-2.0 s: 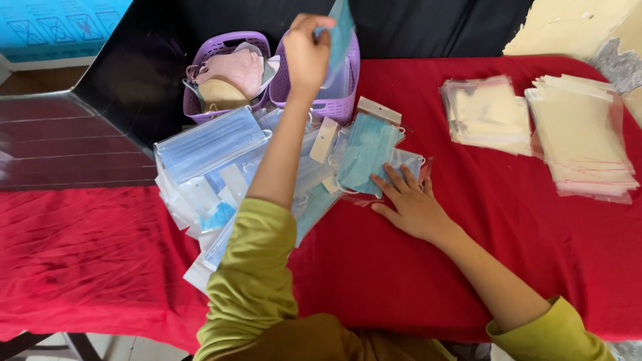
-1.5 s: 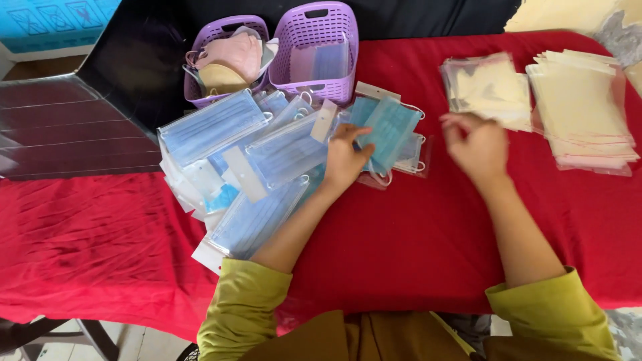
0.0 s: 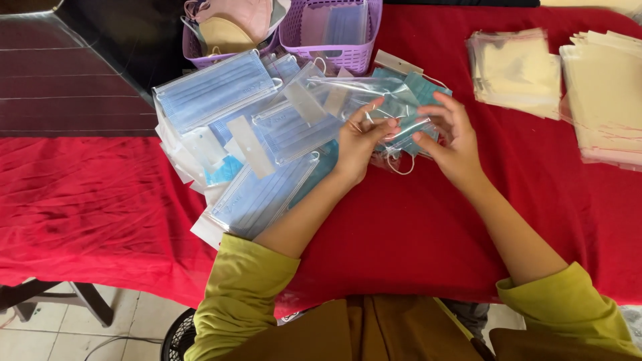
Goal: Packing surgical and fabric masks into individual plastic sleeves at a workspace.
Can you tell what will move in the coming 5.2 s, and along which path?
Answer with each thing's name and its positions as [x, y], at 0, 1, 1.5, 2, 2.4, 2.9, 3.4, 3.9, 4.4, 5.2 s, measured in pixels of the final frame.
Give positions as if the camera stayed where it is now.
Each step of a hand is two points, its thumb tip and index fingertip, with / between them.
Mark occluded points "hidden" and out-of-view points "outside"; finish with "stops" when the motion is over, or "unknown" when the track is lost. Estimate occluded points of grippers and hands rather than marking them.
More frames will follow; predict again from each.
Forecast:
turquoise surgical mask: [416, 112] [415, 113] [423, 106] [462, 116] [462, 116] [417, 163] [417, 163] [416, 161] [409, 175] [392, 138]
clear plastic sleeve with white header: [359, 108] [360, 123] [364, 124] [374, 131] [370, 130] [319, 112] [318, 113] [346, 112] [364, 111] [328, 108]
left hand: [395, 124]/[381, 99] [398, 127]/[391, 123] [408, 130]/[405, 125] [414, 142]/[416, 135] [419, 140]/[419, 132] [372, 100]/[368, 102] [369, 100]/[365, 101] [394, 108]/[389, 99] [411, 122]/[407, 103] [374, 102]/[346, 73]
right hand: [413, 136]/[436, 92] [449, 109]/[437, 107] [463, 104]/[485, 76] [481, 95]/[491, 68] [470, 96]/[473, 84] [405, 145]/[409, 143] [403, 145]/[418, 158] [399, 136]/[417, 152] [394, 144]/[391, 146] [400, 158]/[396, 151]

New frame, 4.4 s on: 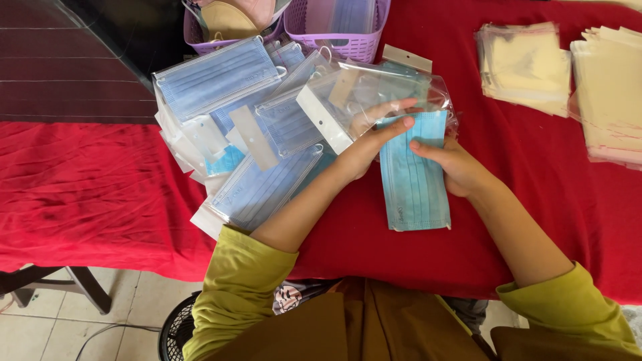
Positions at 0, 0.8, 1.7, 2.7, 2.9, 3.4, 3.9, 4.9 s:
turquoise surgical mask: [414, 170] [398, 132] [404, 130] [386, 104] [390, 100] [369, 84] [380, 95] [389, 88]
clear plastic sleeve with white header: [371, 103] [334, 99] [351, 110] [373, 85] [380, 80] [359, 68] [366, 77] [379, 78]
left hand: [419, 116]/[415, 96] [381, 94]/[353, 63] [389, 103]/[359, 77] [384, 100]/[376, 102] [395, 106]/[385, 105] [382, 98]/[372, 94] [394, 106]/[384, 97] [404, 113]/[391, 104]
right hand: [401, 138]/[397, 140] [406, 153]/[401, 145] [404, 148]/[413, 156] [406, 145]/[407, 150] [411, 140]/[415, 146] [432, 120]/[421, 121] [418, 133]/[416, 128] [432, 121]/[431, 105]

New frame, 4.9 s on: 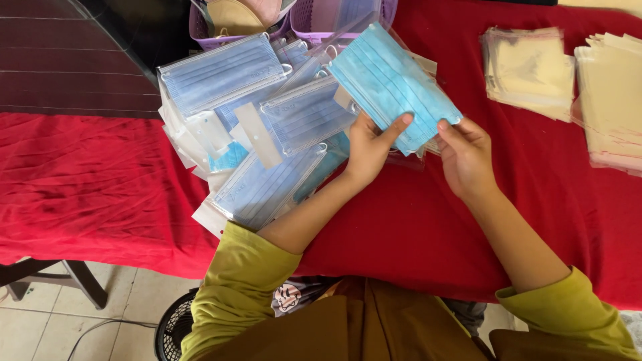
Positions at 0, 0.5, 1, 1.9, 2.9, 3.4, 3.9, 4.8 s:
turquoise surgical mask: [395, 88] [397, 86] [399, 88] [397, 84] [381, 84] [414, 120] [420, 101] [420, 101]
clear plastic sleeve with white header: [386, 78] [389, 75] [385, 75] [382, 72] [376, 79] [416, 117] [435, 90] [435, 90]
pale blue surgical mask: [358, 11] [358, 11] [358, 11] [358, 11] [358, 11] [358, 11] [358, 11] outside
left hand: [410, 114]/[398, 105] [416, 121]/[407, 107] [423, 126]/[417, 109] [417, 131]/[415, 104] [403, 118]/[400, 106] [398, 127]/[373, 79] [384, 55]/[386, 32] outside
right hand: [438, 123]/[437, 107] [430, 128]/[425, 115] [436, 123]/[433, 110] [433, 133]/[430, 136] [437, 123]/[429, 115] [426, 132]/[435, 119] [402, 162]/[403, 126] [401, 165]/[403, 130]

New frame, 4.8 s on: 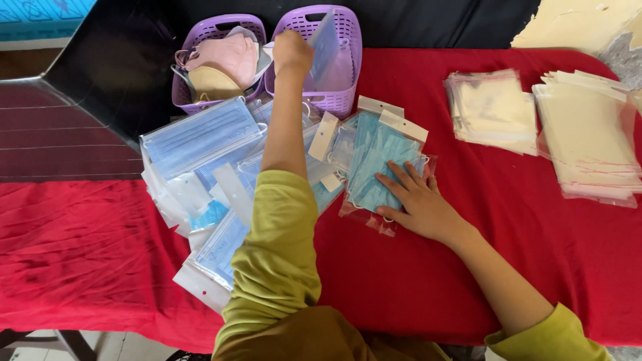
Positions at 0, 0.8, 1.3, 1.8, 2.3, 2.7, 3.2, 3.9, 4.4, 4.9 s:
pale blue surgical mask: [323, 48] [398, 168] [397, 168] [395, 173] [391, 179] stops
clear plastic sleeve with white header: hidden hidden hidden hidden [531, 112] [400, 149] [361, 138] [367, 156] stops
clear plastic sleeve with white header: hidden hidden [583, 134] [579, 133] [533, 111] [402, 151] [396, 156] [582, 105] [572, 143] [572, 143]
left hand: [298, 52]/[300, 50] [373, 185]/[370, 167] [369, 179]/[368, 160] [363, 176]/[372, 167] [372, 178]/[383, 174] [375, 181]/[350, 155] [360, 174]/[344, 147] [371, 182]/[366, 156] [365, 173]/[359, 143] [361, 167]/[345, 139]
right hand: [378, 210]/[377, 174] [436, 165]/[435, 162] [539, 154]/[552, 145] [561, 157]/[567, 144] [542, 125]/[532, 126] [375, 210]/[370, 209] [392, 178]/[392, 160] [588, 122]/[588, 116] [525, 135]/[541, 128] [389, 188]/[389, 175]

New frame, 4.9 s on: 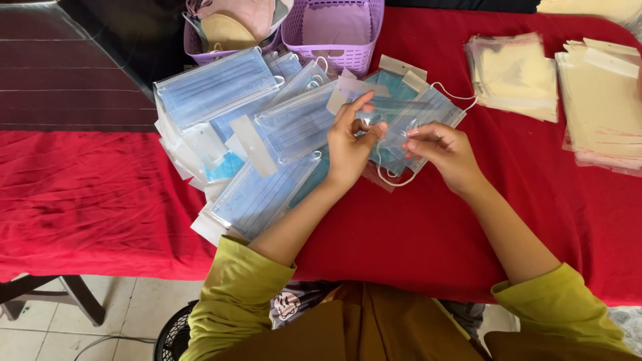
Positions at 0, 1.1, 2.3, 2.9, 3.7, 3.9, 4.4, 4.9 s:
pale blue surgical mask: [423, 125] [419, 129] [422, 128] [457, 143] [416, 153] [414, 155] [403, 163] [398, 172]
clear plastic sleeve with white header: [386, 115] [382, 115] [382, 113] [365, 107] [352, 104] [356, 104] [363, 102] [373, 104]
left hand: [382, 123]/[368, 93] [385, 122]/[378, 100] [382, 121]/[376, 99] [364, 108]/[356, 92] [356, 102]/[347, 89] [362, 108]/[353, 92] [368, 109]/[356, 82] [374, 113]/[361, 81]
right hand: [409, 147]/[408, 134] [445, 120]/[463, 111] [447, 128]/[466, 119] [476, 101]/[482, 97] [418, 128]/[420, 121] [413, 127]/[416, 120] [407, 135]/[404, 127] [400, 140]/[393, 150]

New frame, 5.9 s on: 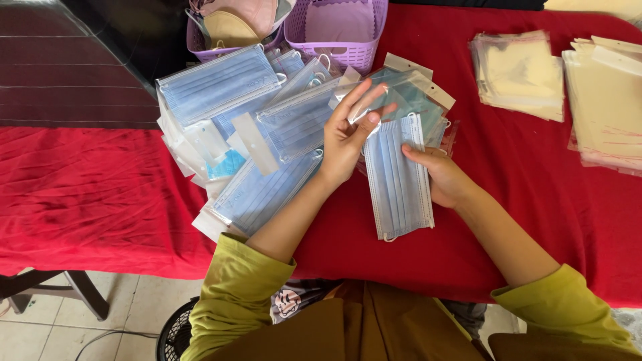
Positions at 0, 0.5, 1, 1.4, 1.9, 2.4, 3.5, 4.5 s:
pale blue surgical mask: [398, 176] [399, 173] [392, 153] [392, 149] [397, 148] [387, 119] [365, 93] [370, 95]
clear plastic sleeve with white header: [381, 102] [387, 107] [365, 94] [361, 97] [365, 99] [369, 94] [356, 76] [361, 77]
left hand: [376, 115]/[367, 79] [390, 121]/[380, 87] [369, 106]/[334, 67] [379, 110]/[348, 68] [388, 118]/[357, 70] [392, 127]/[369, 81] [370, 108]/[337, 71] [378, 113]/[343, 72]
right hand: [399, 142]/[389, 155] [403, 139]/[393, 154] [394, 170]/[388, 155] [390, 162]/[390, 161] [392, 160]/[393, 160] [397, 162]/[399, 165] [423, 148]/[407, 136] [409, 148]/[402, 138]

